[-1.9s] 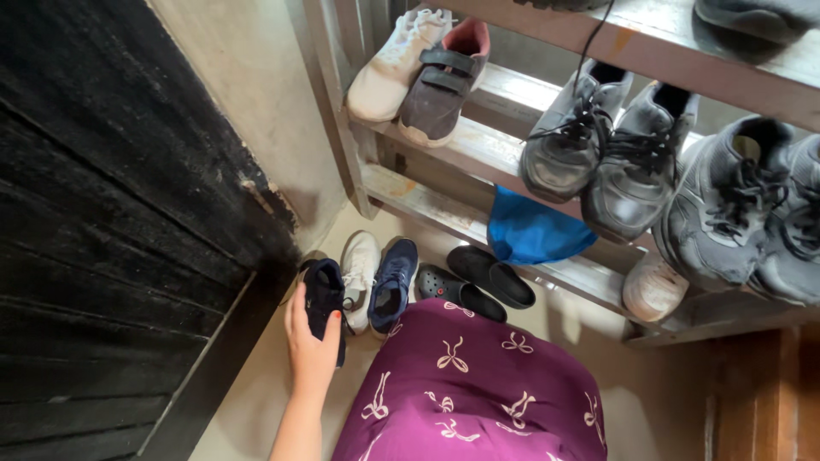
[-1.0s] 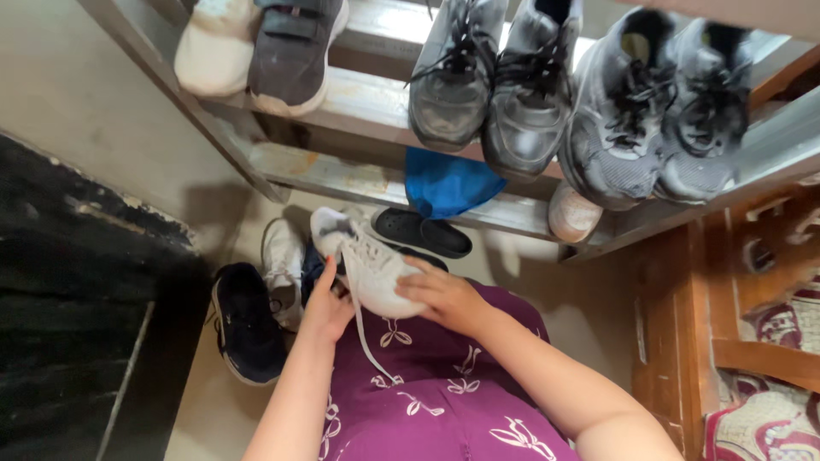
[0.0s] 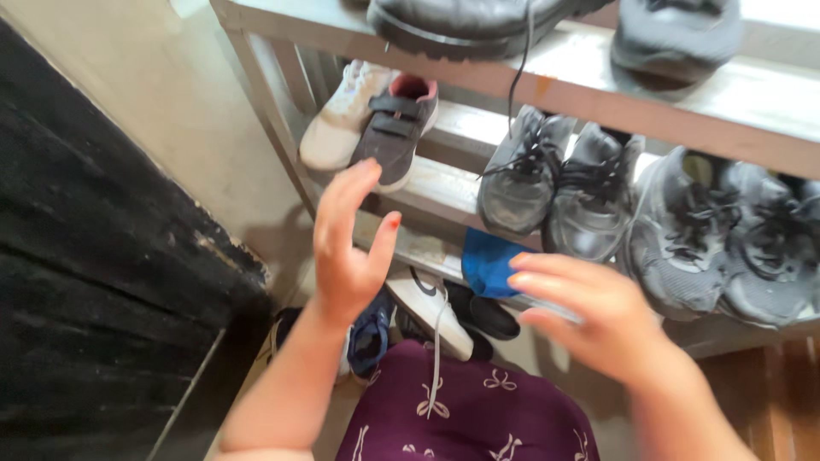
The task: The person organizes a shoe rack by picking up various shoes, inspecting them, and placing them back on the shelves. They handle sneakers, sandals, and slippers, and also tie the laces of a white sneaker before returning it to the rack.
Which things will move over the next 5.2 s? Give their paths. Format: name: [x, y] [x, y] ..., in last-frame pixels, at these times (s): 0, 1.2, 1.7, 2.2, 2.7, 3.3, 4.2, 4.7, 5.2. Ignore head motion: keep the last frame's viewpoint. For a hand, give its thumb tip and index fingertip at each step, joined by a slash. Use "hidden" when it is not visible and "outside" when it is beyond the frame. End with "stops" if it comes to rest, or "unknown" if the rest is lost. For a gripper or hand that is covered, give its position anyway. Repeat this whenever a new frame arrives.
black leather lace-up boot: [474, 19] outside outside [547, 146] [416, 311] [368, 304] [396, 242] [378, 264] [378, 264]
black velcro shoe: [675, 38] outside outside outside hidden hidden hidden hidden hidden
tan sandal with grey strap: hidden outside outside outside hidden hidden outside outside [466, 211]
left hand: [393, 218]/[373, 178] [526, 75]/[590, 26] [531, 99]/[589, 28] [410, 256]/[426, 235] [360, 394]/[361, 407] [357, 366]/[357, 342] [401, 303]/[397, 251] [352, 276]/[322, 240] [372, 243]/[349, 206]
right hand: [528, 320]/[523, 281] outside outside [803, 300]/outside [493, 399]/[478, 343] [455, 391]/[444, 355] outside outside [536, 261]/[548, 250]

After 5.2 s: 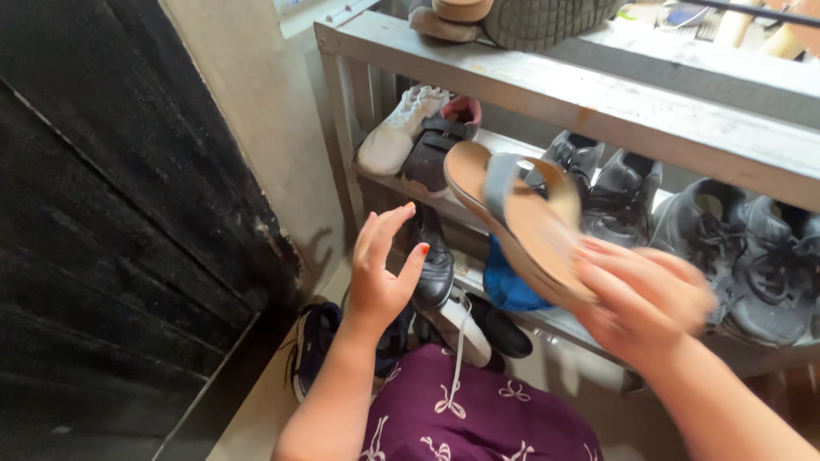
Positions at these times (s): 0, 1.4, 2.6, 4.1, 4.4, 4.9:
black velcro shoe: [545, 19] outside [474, 213] [490, 170] stops
tan sandal with grey strap: [519, 220] [505, 165] stops
tan sandal with grey strap: [461, 9] outside [394, 152] [411, 144] stops
grey-purple velcro shoe with pink lining: [442, 26] [442, 26] [442, 26] hidden [387, 247] [419, 183]
left hand: [424, 247]/[410, 211] [498, 10]/outside [400, 203]/[374, 176] [316, 307]/[304, 292] [345, 311]/[340, 294] [387, 330]/[387, 310]
right hand: [572, 271]/[585, 261] [549, 42]/[527, 11] [491, 271]/[480, 267] [417, 192]/[411, 159] [465, 384]/[456, 360] [452, 265]/[446, 248]

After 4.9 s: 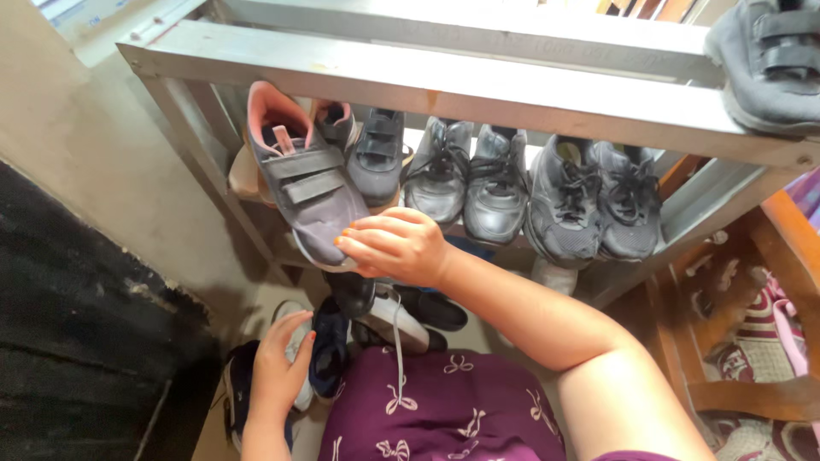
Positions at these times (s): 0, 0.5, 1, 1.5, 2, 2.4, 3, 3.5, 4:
black velcro shoe: [377, 156] [377, 156] [377, 156] [394, 188] [732, 110] [771, 49] [766, 56] stops
grey-purple velcro shoe with pink lining: [305, 177] [331, 196] [253, 292] [295, 294] [316, 269] [366, 200] [438, 145] [612, 27] [678, 1]
left hand: [311, 334]/[307, 314] [301, 345]/[289, 317] [277, 339]/[270, 303] [304, 351]/[293, 304] [323, 334]/[314, 272] [353, 267]/[363, 218] [424, 208]/[425, 162] [530, 149]/[487, 62] [371, 135]/[358, 105]
right hand: [353, 258]/[341, 242] [359, 284]/[355, 265] [355, 235]/[347, 179] [431, 246]/[426, 230] [798, 268]/[819, 270] [793, 142]/[775, 118] [651, 205]/[766, 143] [594, 157]/[624, 133] [627, 109]/[641, 72]

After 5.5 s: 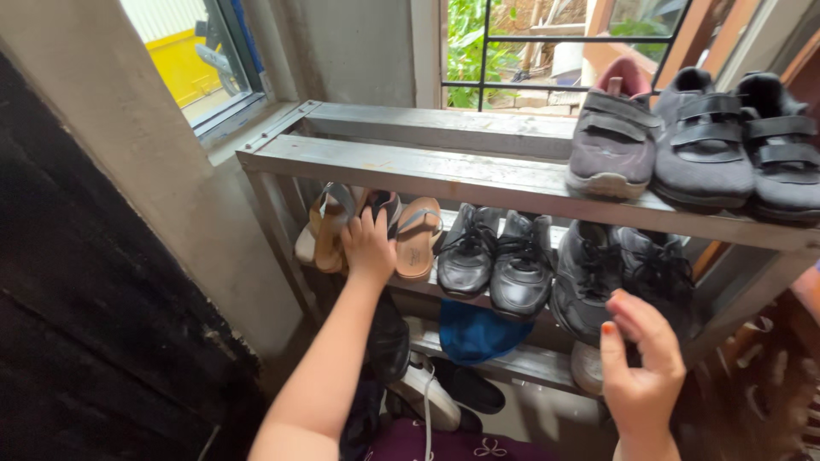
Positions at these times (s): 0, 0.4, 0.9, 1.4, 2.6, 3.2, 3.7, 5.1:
tan sandal with grey strap: [416, 237] [416, 237] [416, 237] [416, 237] [416, 237] [416, 237] [416, 237] [404, 285]
grey-purple velcro shoe with pink lining: [612, 134] [612, 134] [612, 134] [612, 134] [612, 134] [630, 130] [617, 140] [617, 140]
grey-purple velcro shoe with pink lining: [378, 218] [385, 237] [392, 278] [475, 170] [561, 119] [558, 116] [543, 126] [543, 126]
left hand: [394, 242]/[381, 210] [399, 207]/[393, 198] [402, 264]/[400, 242] [517, 113]/[509, 92] [564, 185]/[561, 122] [562, 179]/[563, 141] [538, 219]/[534, 158] [367, 337]/[390, 304]
right hand: [607, 324]/[618, 299] [585, 344]/[583, 325] [568, 377]/[559, 359] [571, 400]/[561, 381] [630, 278]/[655, 249] [624, 202]/[634, 171] [613, 235]/[647, 204] [459, 307]/[448, 277]

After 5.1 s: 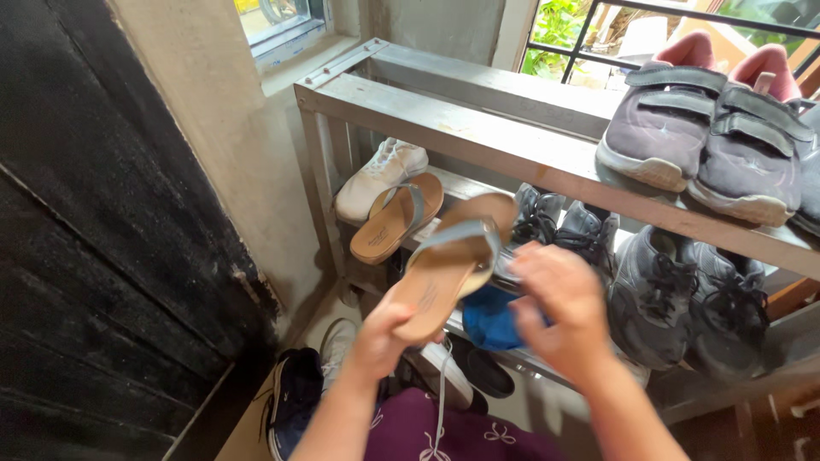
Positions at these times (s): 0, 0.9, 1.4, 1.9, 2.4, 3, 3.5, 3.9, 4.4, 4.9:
tan sandal with grey strap: [452, 265] [537, 84] [560, 110] [556, 133] stops
tan sandal with grey strap: [397, 218] [397, 218] [393, 226] [396, 242] [475, 370] [470, 74] [480, 99] [485, 131] stops
all-white lace-up sneaker: [378, 179] [378, 179] [378, 179] [378, 179] [378, 179] [378, 179] [378, 179] [367, 177] [373, 170] [363, 251]
left hand: [405, 311]/[431, 280] [352, 234]/[320, 226] [364, 246]/[366, 239] [323, 301]/[323, 260] [349, 312]/[399, 304] [317, 282]/[346, 270] [323, 280]/[340, 271] [354, 205]/[321, 198] [350, 196]/[327, 195] [336, 332]/[304, 315]
right hand: [515, 300]/[513, 267] [568, 151]/[558, 147] [541, 161]/[519, 139] [552, 265]/[573, 237] [570, 373]/[576, 345] [474, 129]/[462, 117] [453, 141]/[465, 130] [403, 244]/[397, 214] [437, 294]/[433, 273] [425, 292]/[441, 252]

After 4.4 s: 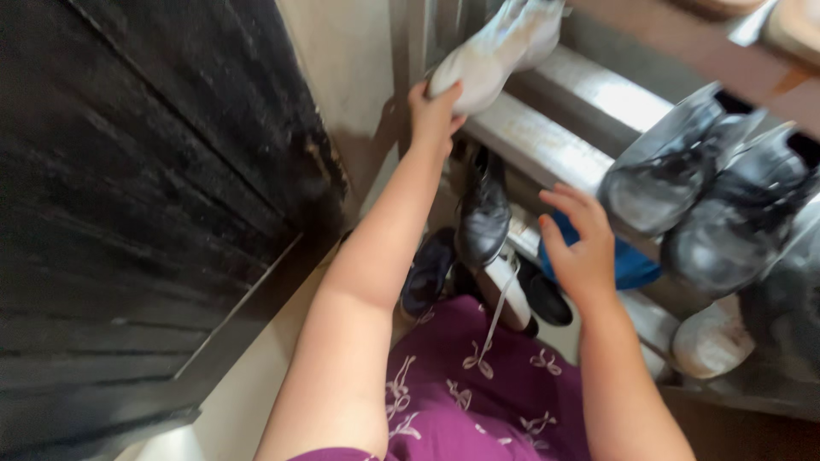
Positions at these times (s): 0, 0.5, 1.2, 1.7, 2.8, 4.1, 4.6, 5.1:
all-white lace-up sneaker: [497, 54] [475, 150] [603, 246] [595, 418] outside outside outside outside
left hand: [459, 84]/[432, 80] [420, 235]/[388, 210] [520, 314]/[484, 227] [613, 372]/[613, 364] [605, 325]/[600, 329] [637, 298]/[646, 275] [664, 414]/[660, 385] [662, 394]/[663, 386]
right hand: [545, 222]/[548, 196] [537, 217]/[577, 171] [676, 251]/[659, 256] [800, 314]/[743, 336] [586, 415]/[608, 348] [676, 414]/[656, 398] [728, 433]/[688, 417] outside/[779, 456]

